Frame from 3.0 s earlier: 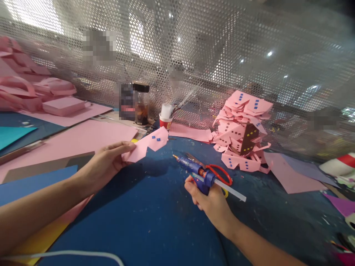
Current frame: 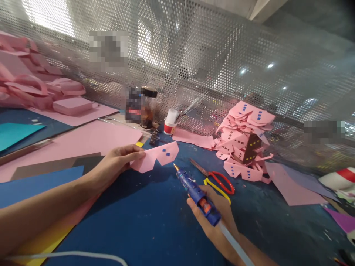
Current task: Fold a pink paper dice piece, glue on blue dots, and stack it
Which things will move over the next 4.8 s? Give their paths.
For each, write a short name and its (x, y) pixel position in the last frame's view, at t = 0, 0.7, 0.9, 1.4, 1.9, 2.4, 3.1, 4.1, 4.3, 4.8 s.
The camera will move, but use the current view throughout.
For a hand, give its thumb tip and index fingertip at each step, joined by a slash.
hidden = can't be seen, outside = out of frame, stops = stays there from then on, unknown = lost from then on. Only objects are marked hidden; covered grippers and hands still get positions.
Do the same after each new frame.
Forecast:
blue hot glue gun: (199, 197) (193, 196) (193, 196) (191, 193) (194, 194) (191, 194) stops

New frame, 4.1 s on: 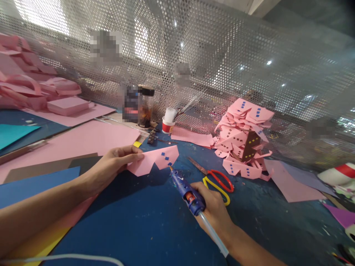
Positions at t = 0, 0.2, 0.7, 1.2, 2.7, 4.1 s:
notched pink paper piece with blue dots: (154, 159) (154, 159) (154, 159) (162, 167) (153, 159) (154, 161)
blue hot glue gun: (188, 192) (188, 192) (189, 192) (218, 169) (193, 188) (192, 188)
left hand: (145, 155)/(144, 159) (145, 155)/(143, 158) (145, 155)/(143, 159) (151, 165)/(148, 170) (145, 156)/(140, 162) (144, 158)/(142, 163)
right hand: (188, 197)/(187, 193) (187, 197)/(187, 192) (188, 197)/(187, 193) (202, 175)/(201, 176) (189, 196)/(193, 202) (188, 196)/(191, 200)

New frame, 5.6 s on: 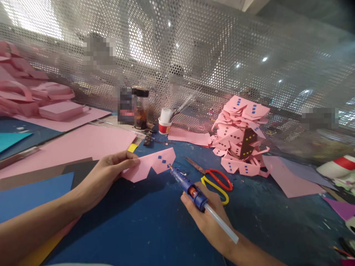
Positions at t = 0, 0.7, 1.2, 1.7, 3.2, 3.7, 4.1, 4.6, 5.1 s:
notched pink paper piece with blue dots: (150, 163) (149, 160) (149, 161) (149, 160) (150, 163) (151, 164) (153, 167) (164, 183) (163, 185)
blue hot glue gun: (190, 189) (191, 186) (190, 187) (191, 190) (189, 189) (189, 189) (197, 184) (212, 173) (207, 174)
left hand: (140, 160)/(137, 166) (139, 158)/(134, 166) (140, 159)/(133, 167) (139, 158)/(132, 167) (140, 159)/(135, 168) (142, 160)/(138, 166) (142, 163)/(140, 169) (154, 179)/(150, 181) (153, 181)/(149, 184)
right hand: (185, 197)/(190, 203) (187, 195)/(190, 201) (186, 195)/(190, 201) (186, 197)/(189, 204) (185, 197)/(190, 203) (185, 197)/(190, 202) (189, 192)/(190, 194) (195, 185)/(195, 186) (190, 188)/(192, 188)

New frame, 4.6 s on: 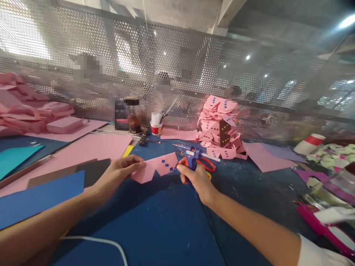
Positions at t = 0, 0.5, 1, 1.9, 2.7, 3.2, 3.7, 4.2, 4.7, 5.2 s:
notched pink paper piece with blue dots: (155, 167) (155, 169) (156, 171) (154, 174) stops
blue hot glue gun: (191, 155) (188, 157) (186, 160) (194, 178) (187, 189) stops
left hand: (147, 163)/(145, 167) (147, 166)/(145, 170) (150, 167)/(150, 170) (152, 171)/(151, 171) stops
right hand: (178, 165)/(179, 166) (176, 168)/(178, 169) (174, 170)/(177, 171) (188, 187)/(188, 192) (184, 198)/(189, 198) (186, 200)/(190, 201) (185, 200)/(190, 201) (184, 199)/(185, 197) stops

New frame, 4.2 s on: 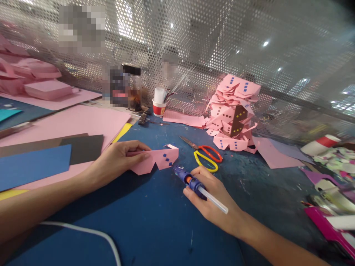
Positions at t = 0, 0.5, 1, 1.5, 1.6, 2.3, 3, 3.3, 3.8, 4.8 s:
blue hot glue gun: (189, 180) (188, 180) (190, 180) (190, 180) (190, 180) (190, 180) (189, 180) (189, 180) (189, 180) (202, 170)
right hand: (188, 189)/(189, 188) (187, 188)/(190, 189) (188, 189)/(191, 190) (189, 190)/(191, 189) (189, 190)/(191, 189) (188, 189)/(190, 189) (187, 189)/(190, 189) (187, 189)/(190, 189) (187, 189)/(190, 189) (193, 179)/(192, 185)

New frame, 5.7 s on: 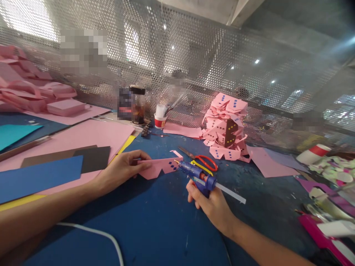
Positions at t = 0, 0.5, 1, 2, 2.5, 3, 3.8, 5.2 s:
blue hot glue gun: (199, 177) (198, 179) (194, 183) (175, 180) stops
right hand: (189, 184)/(188, 192) (188, 186)/(187, 194) (186, 192)/(188, 201) (170, 188)/(173, 194) (169, 190)/(170, 192) (170, 189)/(172, 193) (169, 188)/(172, 192) (171, 189)/(178, 196)

